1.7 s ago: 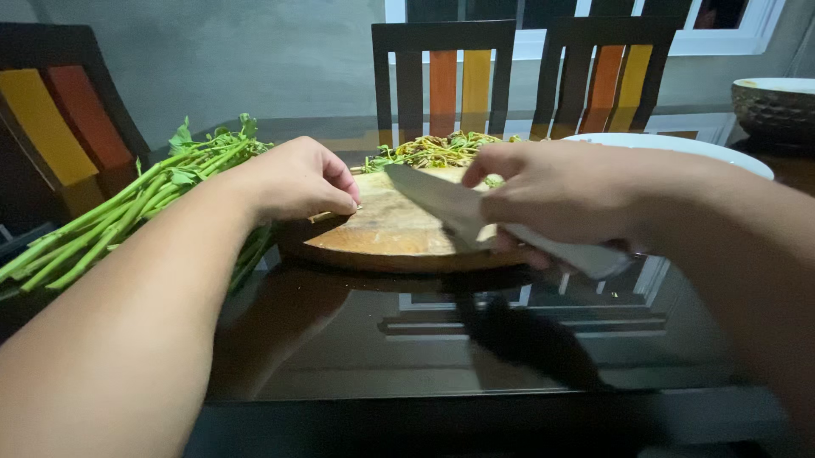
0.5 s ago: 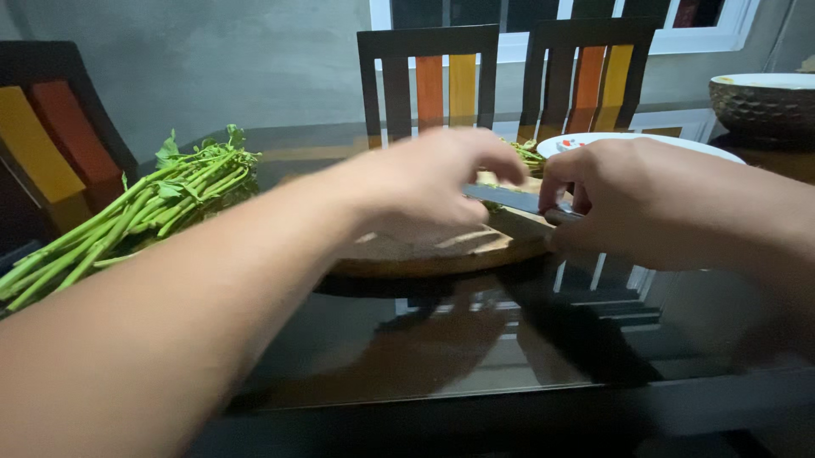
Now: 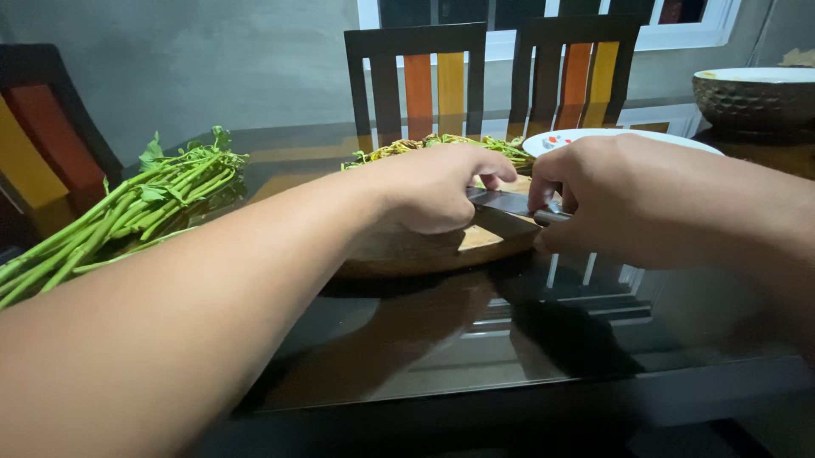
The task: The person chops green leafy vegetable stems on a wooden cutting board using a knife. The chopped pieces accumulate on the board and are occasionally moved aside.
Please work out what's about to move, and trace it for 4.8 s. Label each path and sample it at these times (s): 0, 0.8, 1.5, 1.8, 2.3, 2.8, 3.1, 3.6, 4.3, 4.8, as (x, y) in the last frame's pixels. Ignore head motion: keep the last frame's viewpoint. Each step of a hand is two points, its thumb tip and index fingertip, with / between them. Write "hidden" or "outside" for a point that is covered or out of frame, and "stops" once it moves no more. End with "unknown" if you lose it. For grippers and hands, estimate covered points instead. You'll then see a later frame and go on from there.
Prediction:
kitchen knife with grey handle: (535, 210) (525, 210) (524, 204) (486, 202) (397, 200) (399, 208) (401, 207) (422, 205) (390, 211) (408, 208)
small green stem piece: hidden hidden hidden (396, 147) (341, 210) (352, 211) stops
left hand: (466, 210)/(517, 178) (434, 196)/(496, 181) (426, 186)/(450, 162) (394, 152)/(375, 155) (333, 209)/(335, 208) (347, 211)/(354, 208) (342, 219)/(348, 212) stops
right hand: (547, 247)/(564, 218) (538, 248)/(549, 210) (526, 230)/(532, 189) (480, 198)/(469, 168) (375, 205)/(379, 188) (380, 208)/(370, 189) (369, 206)/(376, 182) (376, 202)/(405, 183) (371, 200)/(379, 195) (352, 199)/(391, 196)

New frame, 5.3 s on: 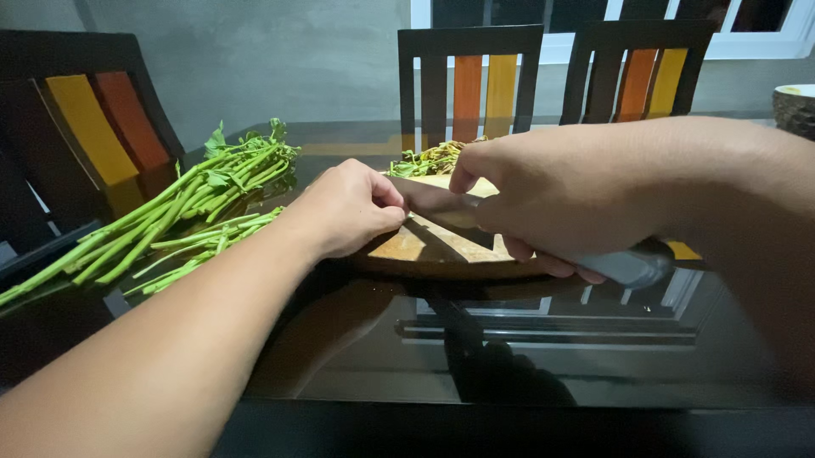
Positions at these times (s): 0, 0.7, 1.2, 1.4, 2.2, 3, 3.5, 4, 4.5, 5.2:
kitchen knife with grey handle: (497, 219) (444, 214) (468, 216) (488, 220) (448, 218) (493, 213) (505, 222) (452, 219) (469, 215) (501, 218)
right hand: (445, 208)/(486, 211) (434, 203)/(433, 199) (416, 203)/(452, 198) (436, 203)/(478, 203) (423, 202)/(432, 204) (460, 197)/(486, 198) (509, 202)/(484, 184) (414, 202)/(437, 205) (418, 200)/(451, 197) (523, 202)/(479, 191)

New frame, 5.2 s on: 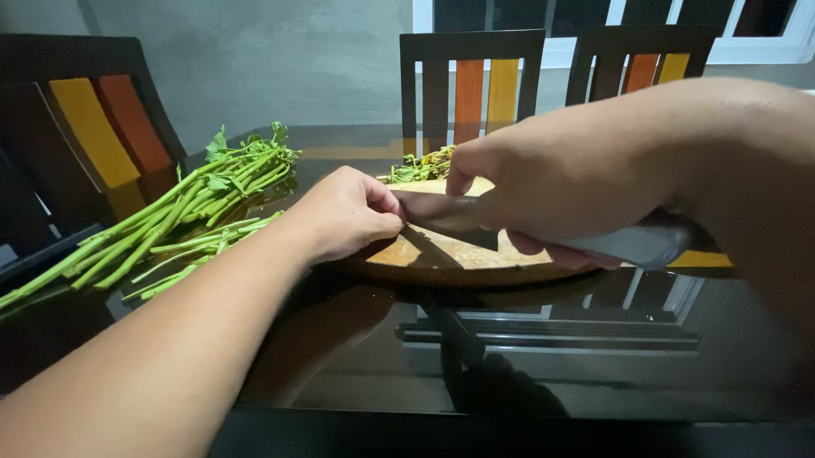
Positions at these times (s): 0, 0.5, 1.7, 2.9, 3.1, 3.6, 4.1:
kitchen knife with grey handle: (499, 221) (453, 229) (491, 224) (460, 210) (478, 211) (491, 230) (447, 223)
right hand: (521, 205)/(478, 195) (426, 208)/(449, 214) (460, 218)/(474, 201) (439, 204)/(450, 183) (441, 201)/(469, 185) (448, 218)/(483, 216) (420, 206)/(433, 211)

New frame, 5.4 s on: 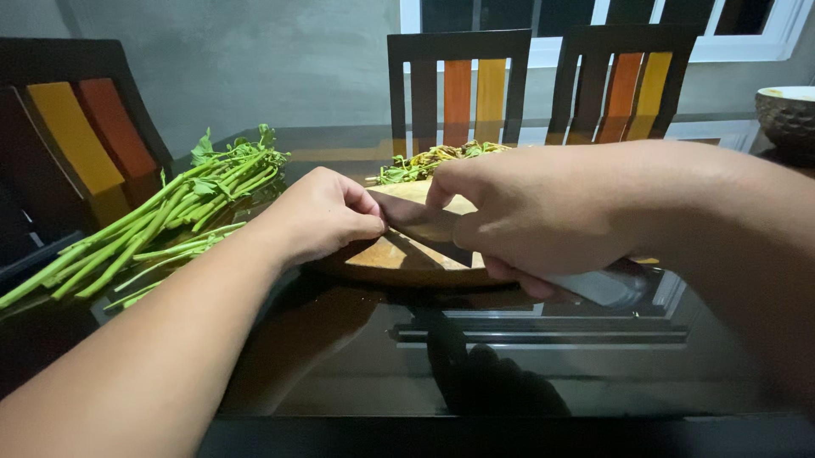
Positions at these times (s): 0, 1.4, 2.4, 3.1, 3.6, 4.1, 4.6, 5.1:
kitchen knife with grey handle: (474, 237) (486, 233) (441, 223) (501, 226) (450, 236) (429, 223) (438, 222) (452, 223)
right hand: (458, 233)/(455, 221) (490, 220)/(465, 205) (428, 218)/(431, 205) (505, 205)/(481, 196) (413, 216)/(443, 224) (386, 206)/(410, 210) (411, 217)/(410, 204) (412, 209)/(442, 197)

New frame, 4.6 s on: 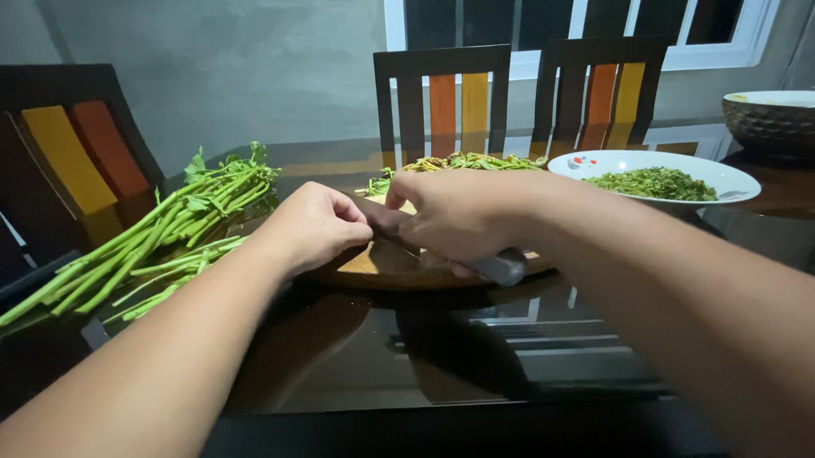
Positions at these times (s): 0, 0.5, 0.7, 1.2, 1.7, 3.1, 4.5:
kitchen knife with grey handle: (420, 234) (433, 235) (441, 237) (449, 242) (430, 244) (440, 242) (453, 244)
right hand: (394, 230)/(394, 218) (394, 223)/(424, 211) (436, 234)/(424, 212) (448, 241)/(432, 209) (423, 243)/(413, 228) (425, 238)/(430, 223) (447, 241)/(439, 223)

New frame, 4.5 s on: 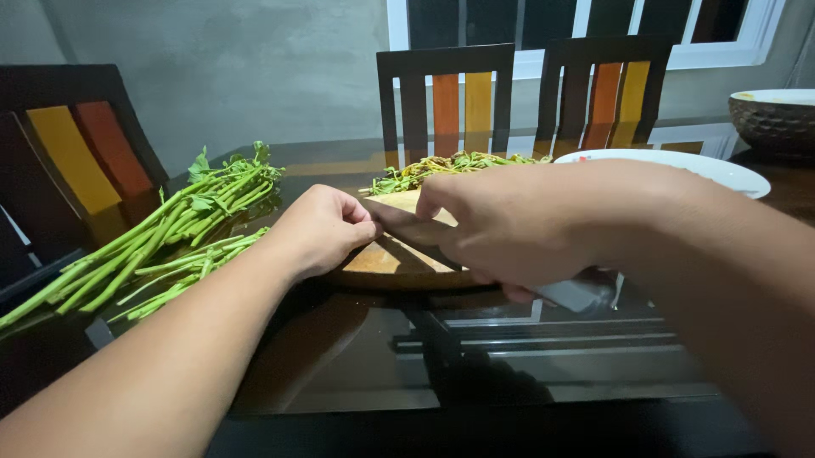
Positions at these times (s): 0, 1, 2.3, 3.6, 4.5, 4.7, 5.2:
kitchen knife with grey handle: (461, 244) (463, 243) (435, 234) (575, 220) (596, 219) (594, 218) (595, 225)
left hand: (372, 232)/(362, 242) (366, 237)/(361, 245) (366, 231)/(358, 236) (372, 230)/(362, 229) (446, 240)/(464, 204) (493, 245)/(521, 208) (502, 230)/(545, 203)
right hand: (456, 241)/(447, 222) (463, 241)/(439, 218) (429, 244)/(419, 205) (572, 212)/(554, 185) (579, 247)/(592, 216) (579, 260)/(595, 218) (593, 263)/(604, 222)

